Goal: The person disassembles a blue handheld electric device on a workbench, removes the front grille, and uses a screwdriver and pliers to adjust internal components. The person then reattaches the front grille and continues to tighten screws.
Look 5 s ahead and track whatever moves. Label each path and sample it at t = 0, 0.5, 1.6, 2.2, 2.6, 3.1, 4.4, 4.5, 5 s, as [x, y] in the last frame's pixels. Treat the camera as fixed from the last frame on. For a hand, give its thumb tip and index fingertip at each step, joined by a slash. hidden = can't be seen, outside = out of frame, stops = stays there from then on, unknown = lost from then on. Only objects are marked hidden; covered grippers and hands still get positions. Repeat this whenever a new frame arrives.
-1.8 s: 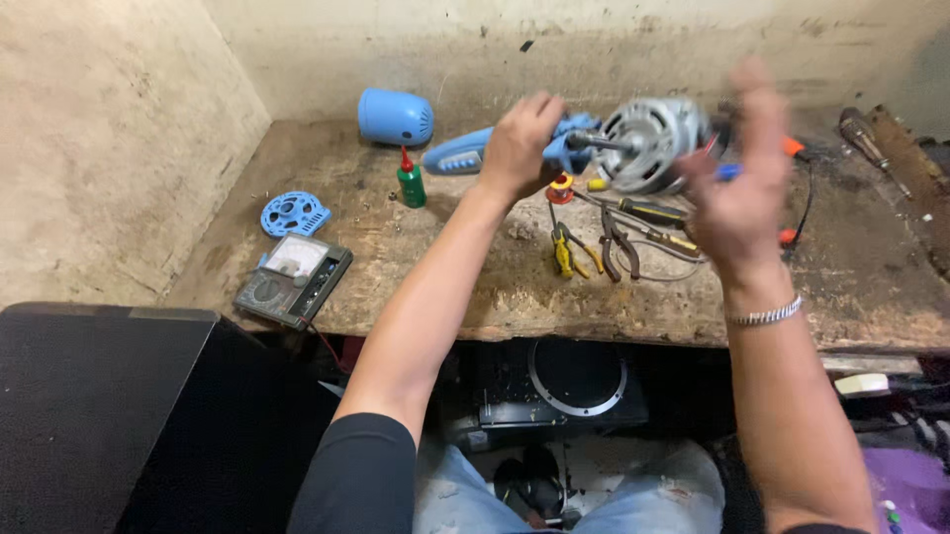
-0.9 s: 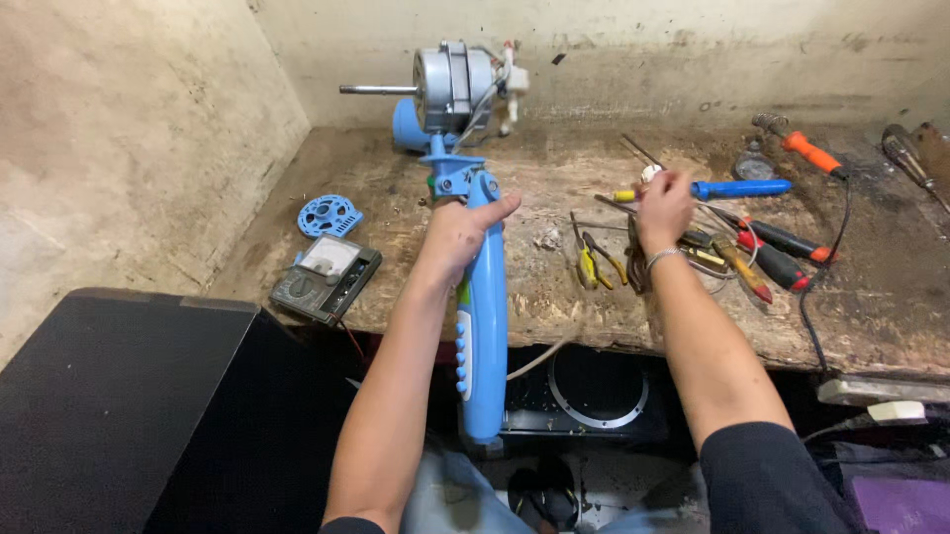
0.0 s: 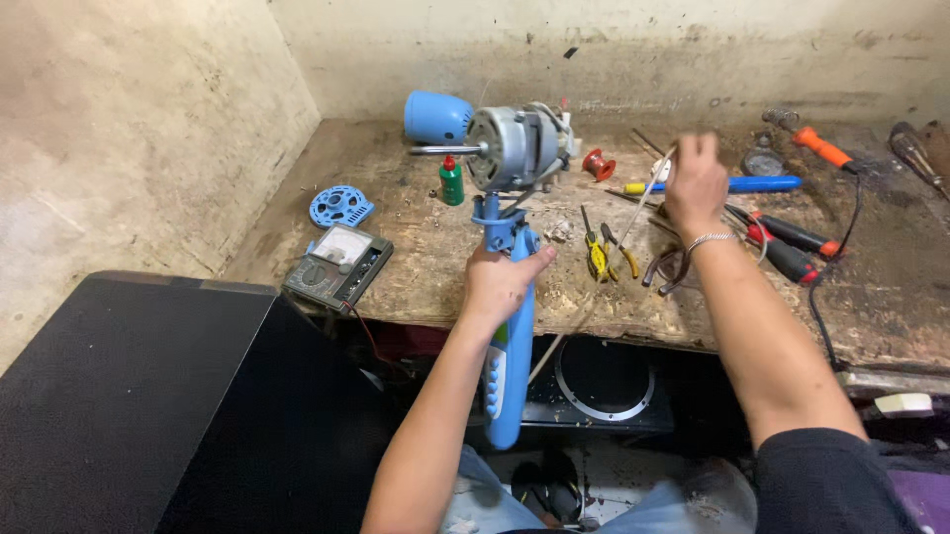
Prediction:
blue fan stand with motor: [514, 267] [499, 269] [509, 316] stops
black and yellow screwdriver: [674, 217] [674, 217] [674, 217] [674, 217] [663, 210] [647, 199] [584, 237] [582, 237] [583, 216]
beige power cord: [616, 255] [670, 287] [595, 296] stops
brown-handled pliers: [669, 267] [669, 267] [651, 236] [632, 225] [632, 225] [632, 225] hidden hidden hidden
left hand: [554, 251]/[531, 249] [533, 251]/[519, 261] [556, 280]/[540, 286] [513, 262]/[496, 277] [529, 238]/[508, 196] [534, 241]/[498, 198] [505, 226]/[487, 200] [496, 225]/[490, 198] [494, 229]/[493, 200]
right hand: [677, 155]/[677, 147] [702, 188]/[720, 177] [567, 234]/[562, 205] [553, 233]/[545, 202] [652, 218]/[662, 207] [655, 225]/[667, 195] [599, 252]/[592, 227] [598, 250]/[591, 227] [602, 227]/[598, 205]

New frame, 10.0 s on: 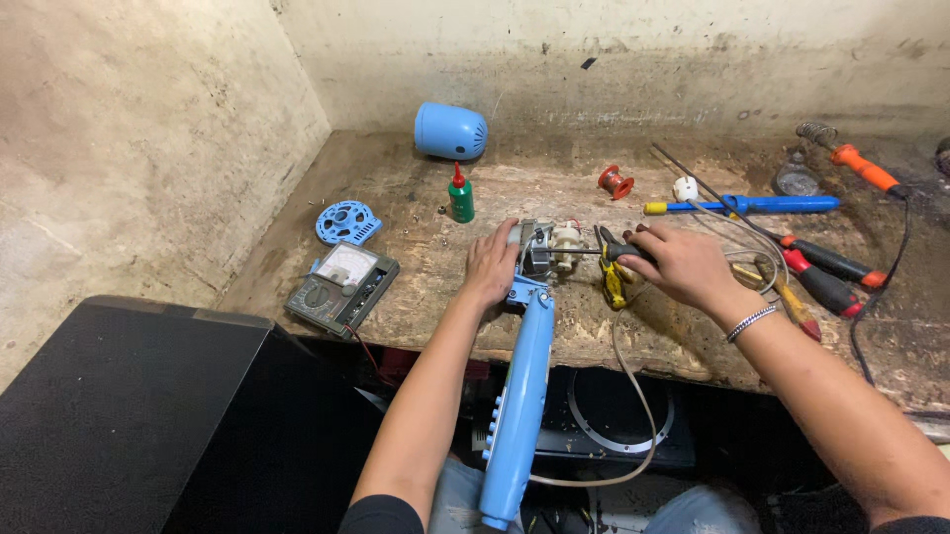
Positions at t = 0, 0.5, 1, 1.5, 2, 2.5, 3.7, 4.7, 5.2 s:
blue fan stand with motor: [533, 349] [532, 348] [532, 347] [533, 345] [533, 345] [529, 347] [525, 341] [557, 346] [555, 346]
black and yellow screwdriver: [615, 251] [612, 250] [614, 257] [612, 257] [624, 218] [620, 228] [608, 221] [683, 244] [682, 247]
left hand: [515, 245]/[518, 221] [515, 237]/[521, 220] [517, 237]/[523, 218] [514, 237]/[523, 217] [520, 230]/[528, 218] [530, 229]/[530, 219] [517, 227]/[520, 217] [524, 223]/[522, 220] [508, 250]/[509, 250]
right hand: [622, 259]/[631, 242] [620, 263]/[629, 241] [619, 264]/[630, 261] [621, 269]/[621, 256] [636, 229]/[637, 211] [627, 240]/[627, 221] [612, 232]/[615, 217] [679, 263]/[697, 247] [677, 267]/[696, 248]

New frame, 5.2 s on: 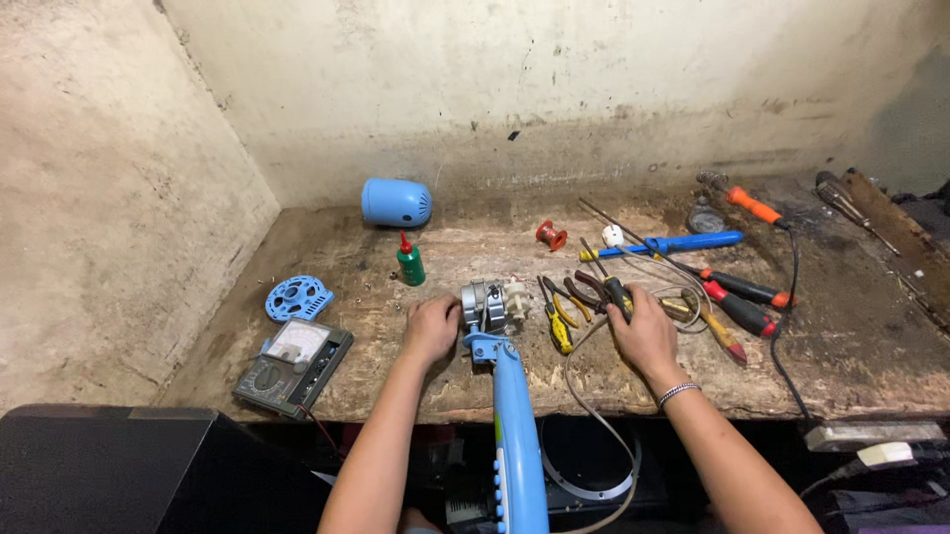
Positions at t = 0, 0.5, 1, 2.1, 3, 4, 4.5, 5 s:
left hand: [457, 308]/[458, 308] [453, 307]/[455, 310] [449, 315]/[451, 317] [445, 315]/[443, 310] stops
right hand: [612, 308]/[626, 289] [610, 310]/[625, 288] [611, 310]/[626, 287] [609, 312]/[624, 290] [607, 313]/[622, 291] [608, 314]/[621, 291] [608, 317]/[621, 286] [501, 460]/[540, 390]

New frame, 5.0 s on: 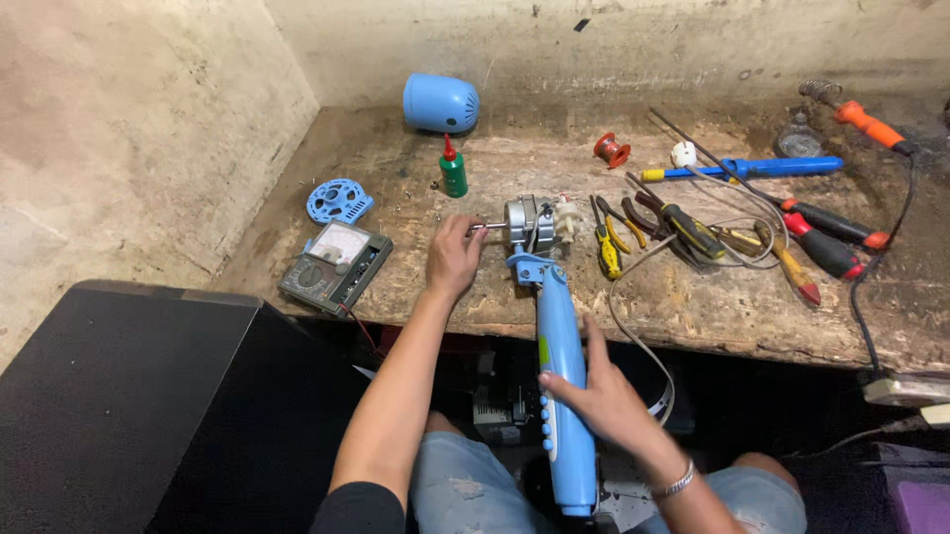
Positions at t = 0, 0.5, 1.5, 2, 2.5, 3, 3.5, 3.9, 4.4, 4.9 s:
blue fan stand with motor: [558, 326] [552, 349] [547, 337] [544, 332] [545, 329] [548, 341] stops
round blue plastic grille: [338, 203] [338, 203] [338, 203] [338, 200] [334, 154] [539, 193] [555, 202] [550, 220] stops
left hand: [483, 230]/[481, 227] [578, 224]/[581, 174] [464, 177]/[460, 165] [343, 202]/[332, 199] [337, 165]/[330, 163] [534, 201]/[532, 201] [557, 212]/[551, 204] [562, 223]/[533, 172] [554, 223]/[545, 181] [552, 225]/[551, 199]
right hand: [542, 377]/[586, 313] [562, 409]/[536, 389] [543, 355]/[548, 348] [545, 353]/[547, 348] [546, 352]/[547, 350] stops

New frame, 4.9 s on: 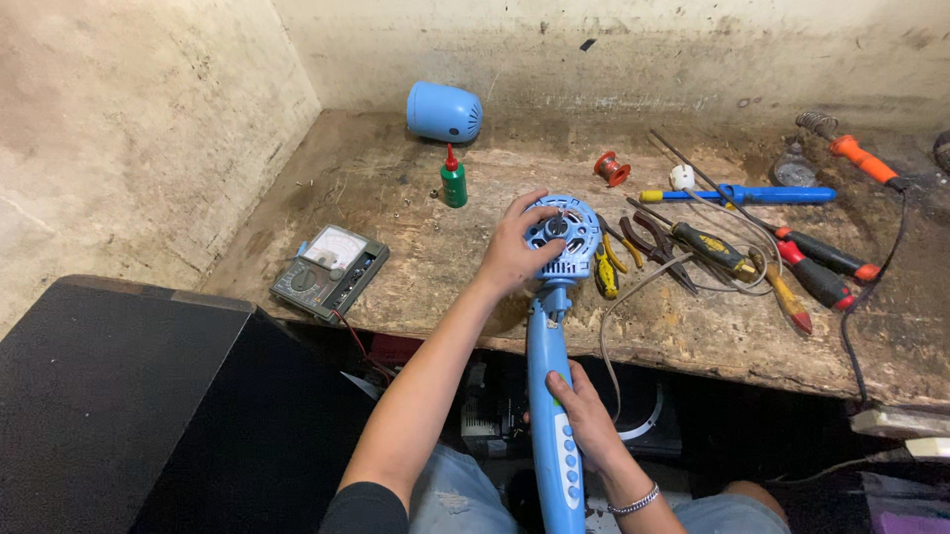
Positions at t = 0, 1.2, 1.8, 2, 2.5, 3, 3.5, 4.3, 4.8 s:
small yellow screwdriver: [606, 268] [625, 233] [628, 210] [628, 208] [609, 208] [613, 189] [602, 182] [592, 191] [601, 188]
right hand: [550, 375]/[545, 369] [630, 243]/[644, 233] [627, 222]/[655, 180] [627, 220]/[652, 182] [598, 222]/[613, 182] [597, 198]/[611, 149] [595, 171]/[602, 137] [594, 206]/[586, 169] [600, 203]/[598, 164]

